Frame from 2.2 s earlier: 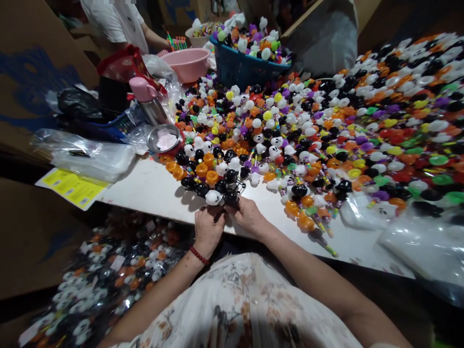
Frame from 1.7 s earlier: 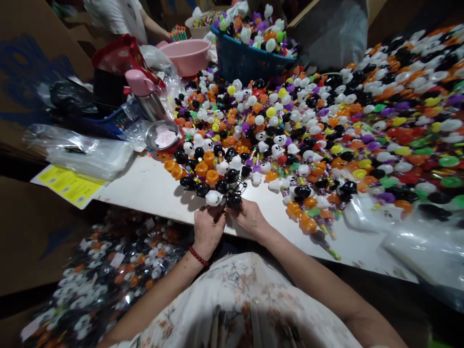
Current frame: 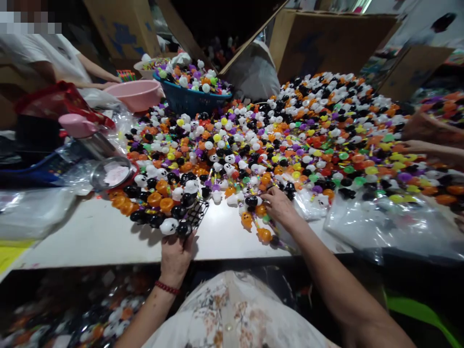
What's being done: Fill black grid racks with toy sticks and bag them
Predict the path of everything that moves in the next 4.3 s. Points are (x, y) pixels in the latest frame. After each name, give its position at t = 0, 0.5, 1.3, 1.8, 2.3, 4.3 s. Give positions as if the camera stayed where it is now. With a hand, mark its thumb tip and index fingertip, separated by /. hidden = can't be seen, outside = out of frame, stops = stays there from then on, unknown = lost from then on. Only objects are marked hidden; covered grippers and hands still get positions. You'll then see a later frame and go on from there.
black-headed toy stick: (251, 202) (211, 211) (194, 221) (192, 218) hidden hidden
left hand: (193, 234)/(192, 229) (194, 235)/(192, 232) (194, 236)/(192, 231) (175, 256)/(168, 244) (203, 231)/(206, 214) (196, 227)/(199, 205)
right hand: (266, 202)/(260, 199) (206, 223)/(206, 224) (202, 225)/(196, 228) (238, 229)/(232, 223) (252, 216)/(256, 218) (206, 214)/(197, 211)

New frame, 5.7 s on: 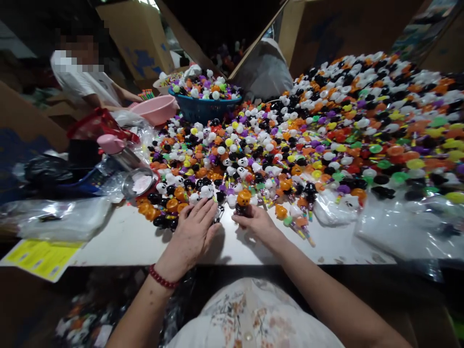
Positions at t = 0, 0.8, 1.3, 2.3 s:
black grid rack filled with toy sticks: (179, 205) (178, 204) (174, 224) (179, 223)
orange pumpkin toy stick: (244, 198) (217, 199) (206, 226) (206, 226)
left hand: (217, 224)/(219, 207) (216, 221)/(219, 204) (153, 260)/(150, 236) (193, 224)/(203, 206)
right hand: (231, 217)/(235, 214) (222, 208)/(216, 204) unknown

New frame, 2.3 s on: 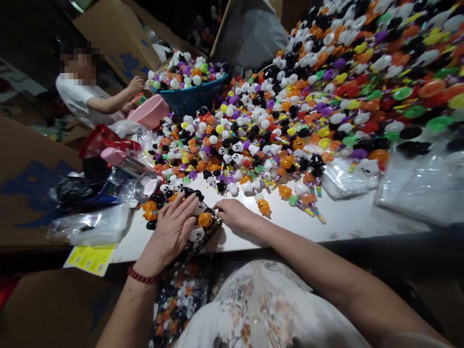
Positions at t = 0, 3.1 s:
left hand: (192, 219)/(199, 200) (140, 198)/(145, 197)

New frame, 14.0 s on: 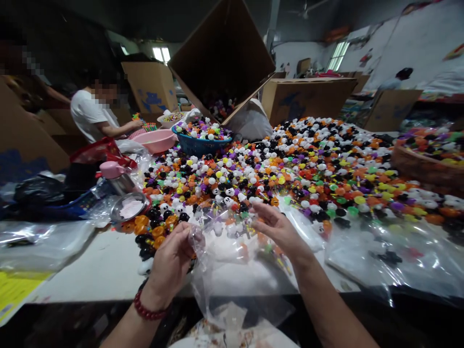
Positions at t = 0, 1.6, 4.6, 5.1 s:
clear plastic bag: (232, 273) (228, 215) (189, 212) (180, 208)
left hand: (194, 229)/(194, 235) (194, 203)/(198, 218) (150, 255)/(149, 259) (147, 236)/(145, 236)
right hand: (256, 220)/(254, 203) (249, 217)/(251, 225) (189, 231)/(189, 237) (188, 217)/(191, 219)

